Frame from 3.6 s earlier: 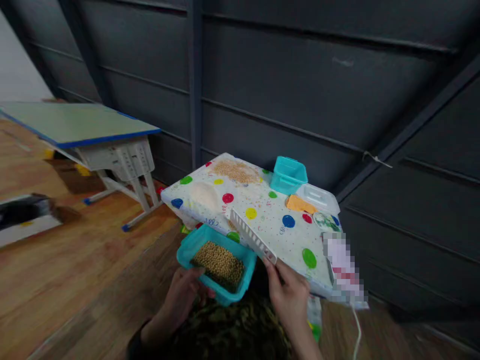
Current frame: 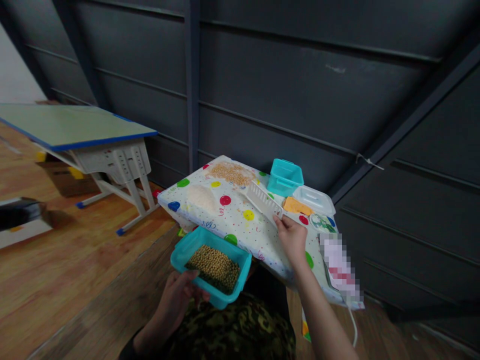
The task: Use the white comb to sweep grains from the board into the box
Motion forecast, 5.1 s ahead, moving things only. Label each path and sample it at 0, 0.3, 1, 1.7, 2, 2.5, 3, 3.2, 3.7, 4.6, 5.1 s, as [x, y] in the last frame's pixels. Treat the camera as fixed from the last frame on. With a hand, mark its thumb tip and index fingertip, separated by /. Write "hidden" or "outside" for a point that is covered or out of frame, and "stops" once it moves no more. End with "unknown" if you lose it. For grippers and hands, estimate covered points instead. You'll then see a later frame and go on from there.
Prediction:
white slotted plastic comb: [263, 203] [259, 205] [256, 208] [255, 213] [255, 213] [251, 228] [257, 249] [257, 248] [253, 236] [283, 198] [274, 195]
right hand: [275, 215]/[272, 221] [272, 217]/[269, 223] [268, 219]/[275, 234] [267, 224]/[276, 241] [266, 226]/[274, 242] [266, 241]/[264, 248] [270, 266]/[265, 269] [271, 265]/[267, 267] [266, 253]/[262, 257] [287, 205]/[288, 205] [279, 205]/[280, 203]

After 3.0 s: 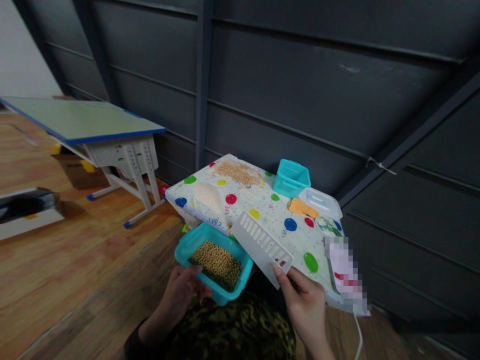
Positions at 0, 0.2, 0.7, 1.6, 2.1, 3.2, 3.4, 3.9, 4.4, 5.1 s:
white slotted plastic comb: [261, 248] [261, 247] [258, 236] [288, 199] [279, 196] [243, 197] [236, 195] [232, 190] [244, 189] [275, 189]
right hand: [274, 266]/[269, 268] [276, 265]/[271, 267] [271, 253]/[266, 257] [293, 206]/[293, 206] [284, 205]/[285, 203] [245, 207]/[245, 207] [239, 206]/[239, 205] [234, 205]/[233, 205] [250, 200]/[249, 200] [282, 198]/[282, 199]

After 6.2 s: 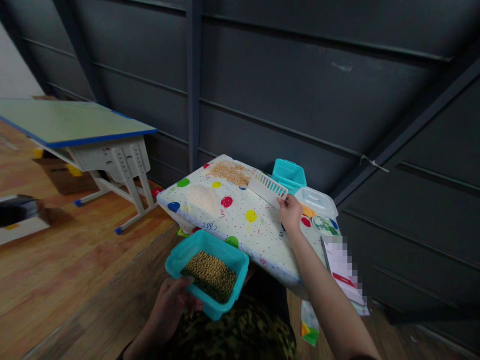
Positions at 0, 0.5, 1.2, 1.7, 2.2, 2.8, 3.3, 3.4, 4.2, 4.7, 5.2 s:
white slotted plastic comb: [268, 189] [269, 188] [268, 189] [268, 189] [272, 189] [270, 190] [267, 190] [267, 190] [264, 190] [260, 191] [250, 194]
right hand: [279, 198]/[282, 202] [280, 197]/[284, 201] [281, 197]/[285, 202] [281, 195]/[286, 202] [285, 197]/[290, 203] [283, 198]/[288, 203] [281, 198]/[286, 202] [282, 199]/[285, 202] [277, 199]/[281, 202] [275, 199]/[280, 203] [263, 204]/[267, 207]

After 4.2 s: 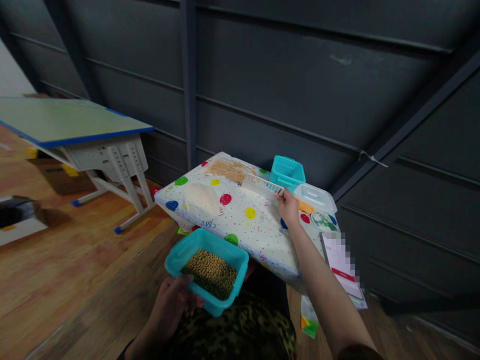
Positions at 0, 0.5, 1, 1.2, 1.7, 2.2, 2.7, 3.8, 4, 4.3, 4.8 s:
white slotted plastic comb: [263, 187] [259, 188] [248, 191] [242, 193] [237, 185] [223, 188] [237, 199] [227, 208] [223, 205] [216, 194] [230, 175]
right hand: [276, 196]/[280, 198] [274, 196]/[278, 199] [262, 201]/[266, 204] [252, 207]/[255, 210] [240, 200]/[237, 201] [230, 203]/[227, 203] [238, 216]/[235, 213] [242, 216]/[249, 208] [237, 212]/[244, 206] [231, 200]/[235, 193] [237, 184]/[243, 180]

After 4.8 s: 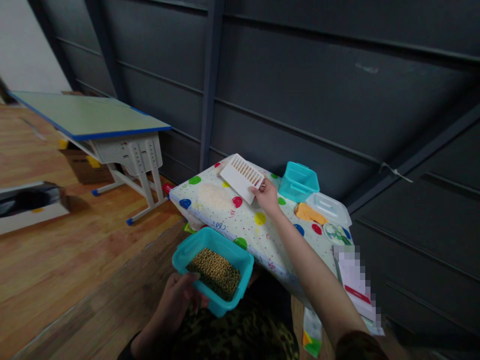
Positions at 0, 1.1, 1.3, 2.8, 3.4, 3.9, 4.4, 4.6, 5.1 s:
white slotted plastic comb: [242, 178] [262, 191] [266, 193] [268, 188] [266, 188] [262, 184] [260, 187] [257, 187] [256, 193]
right hand: [248, 188]/[255, 184] [264, 199]/[269, 195] [269, 200]/[273, 196] [279, 204]/[277, 203] [278, 201]/[280, 203] [274, 194]/[281, 196] [271, 195]/[280, 197] [268, 194]/[276, 196] [272, 200]/[278, 202]

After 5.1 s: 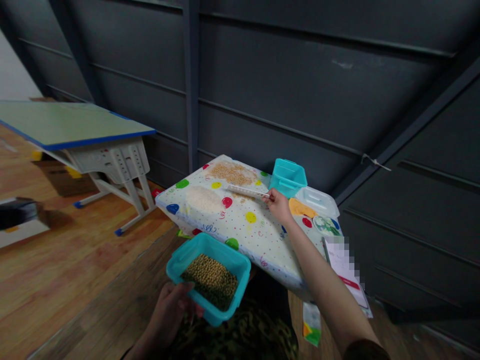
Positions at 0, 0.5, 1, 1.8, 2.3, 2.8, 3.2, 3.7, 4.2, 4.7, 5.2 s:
white slotted plastic comb: [246, 192] [250, 195] [250, 201] [257, 209] [264, 218] [270, 239] [267, 256] [263, 228] [260, 255] [258, 224] [257, 246]
left hand: [195, 280]/[188, 307] [196, 280]/[190, 308] [196, 280]/[191, 306] [200, 280]/[194, 305] [202, 281]/[189, 308] [203, 281]/[198, 305] [209, 281]/[201, 303] [208, 280]/[198, 304] [200, 278]/[191, 305] stops
right hand: [263, 198]/[268, 199] [265, 203]/[270, 205] [267, 207]/[272, 209] [272, 217]/[280, 223] [278, 229]/[287, 238] [284, 252]/[292, 267] [282, 274]/[290, 291] [275, 242]/[281, 254] [276, 276]/[281, 293] [271, 238]/[275, 248] [273, 263]/[276, 277]

